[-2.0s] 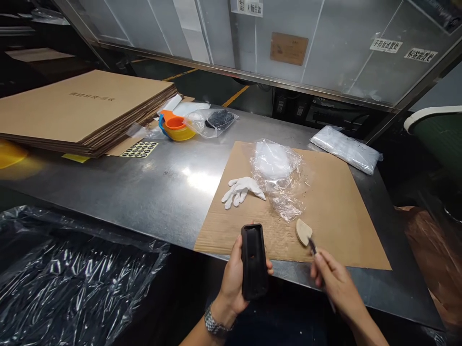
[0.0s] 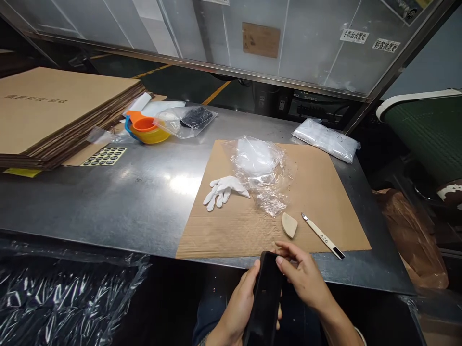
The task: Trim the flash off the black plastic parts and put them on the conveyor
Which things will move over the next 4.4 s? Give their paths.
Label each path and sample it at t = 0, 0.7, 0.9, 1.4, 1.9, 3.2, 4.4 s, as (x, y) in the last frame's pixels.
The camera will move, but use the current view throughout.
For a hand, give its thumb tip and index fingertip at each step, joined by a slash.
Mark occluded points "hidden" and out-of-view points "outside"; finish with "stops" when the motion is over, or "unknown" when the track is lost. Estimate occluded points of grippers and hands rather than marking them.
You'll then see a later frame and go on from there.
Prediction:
black plastic housing: (265, 298) (269, 308) (269, 307) (255, 274) (250, 286) (253, 286) (254, 289)
utility knife: (323, 236) (323, 236) (323, 236) (323, 236) (317, 230) (265, 274) (267, 271)
left hand: (260, 258)/(280, 273) (273, 269)/(286, 305) (271, 267)/(286, 297) (249, 243)/(265, 249) (241, 253)/(257, 257) (246, 261)/(246, 250) (245, 266)/(244, 254)
right hand: (275, 259)/(269, 251) (276, 271)/(267, 267) (283, 269)/(271, 264) (281, 300)/(273, 286) (314, 231)/(314, 229) (267, 281)/(263, 275) (269, 275)/(265, 282)

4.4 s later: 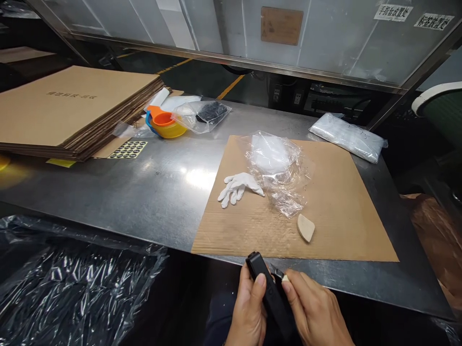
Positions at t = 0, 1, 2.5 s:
utility knife: (285, 279) (281, 280) (288, 265)
left hand: (262, 271)/(260, 256) (264, 273)/(261, 257) (273, 283)/(277, 263)
right hand: (288, 284)/(282, 289) (284, 286)/(277, 284) (275, 268)/(278, 277)

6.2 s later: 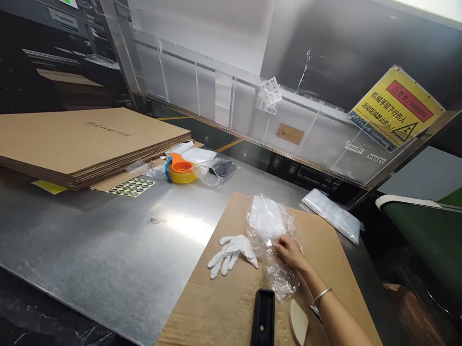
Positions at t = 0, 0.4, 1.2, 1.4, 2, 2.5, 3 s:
black plastic housing: (263, 318) (263, 318) (263, 318) (263, 318) (263, 334) outside outside
clear plastic bag: (273, 240) (274, 243) (277, 236) (282, 241) (273, 261) (278, 290) (267, 306)
right hand: (273, 244)/(273, 240) (280, 245)/(280, 243) (288, 243)/(286, 244) (290, 243)/(288, 245) (271, 337)/(278, 342) outside outside

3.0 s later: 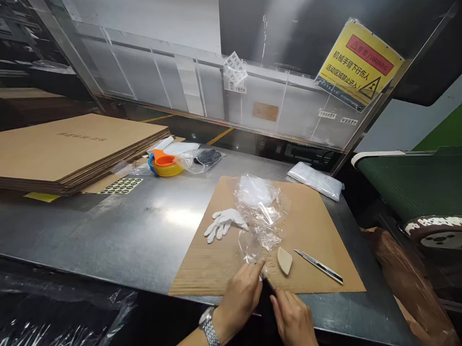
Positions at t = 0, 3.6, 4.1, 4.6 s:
black plastic housing: hidden outside (328, 216) (245, 283)
right hand: (273, 298)/(271, 303) outside (338, 226)/(334, 209) (281, 258)/(280, 251)

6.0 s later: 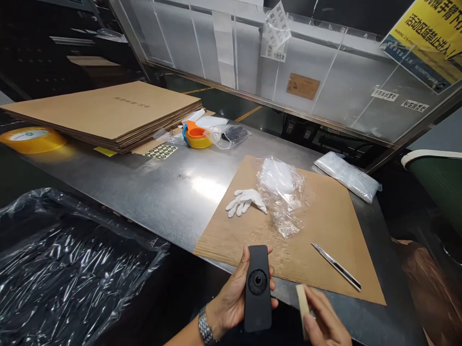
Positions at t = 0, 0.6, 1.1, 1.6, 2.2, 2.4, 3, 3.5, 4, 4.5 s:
black plastic housing: (258, 287) (260, 329) (260, 343) outside (260, 345) (261, 339) (256, 303) (250, 294) (256, 293) (269, 280)
beige wedge-shaped pad: (302, 306) (270, 294) (282, 314) (293, 303) (288, 300) (281, 295) (272, 329) (290, 301) (304, 260) (306, 256)
left hand: (251, 249)/(270, 249) (261, 273)/(276, 332) (265, 281)/outside (264, 280)/outside (264, 284)/outside (273, 286)/(289, 304) (253, 259)/(268, 255) (245, 253)/(261, 246) (253, 252)/(265, 242) (269, 254)/(273, 253)
right hand: (304, 310)/(300, 285) (286, 309)/(272, 286) (295, 333)/(270, 312) (309, 320)/(288, 296) (303, 317)/(286, 292) (290, 309)/(279, 283) (272, 342)/(264, 316) (291, 315)/(287, 300) (300, 267)/(301, 250) (308, 263)/(306, 254)

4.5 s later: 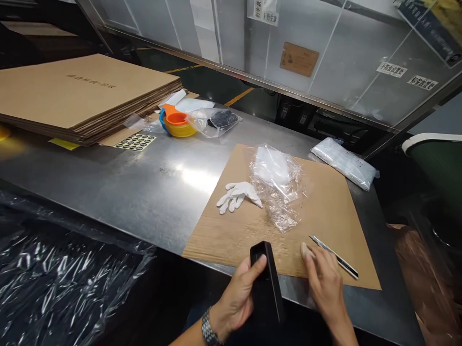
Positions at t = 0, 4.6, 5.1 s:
black plastic housing: (268, 283) (230, 276) (237, 277)
utility knife: (336, 257) (260, 326) (271, 326)
left hand: (267, 254)/(271, 252) (209, 259)/(220, 236) (223, 249)/(239, 233)
right hand: (309, 260)/(306, 249) (281, 343)/(269, 314) (280, 341)/(277, 307)

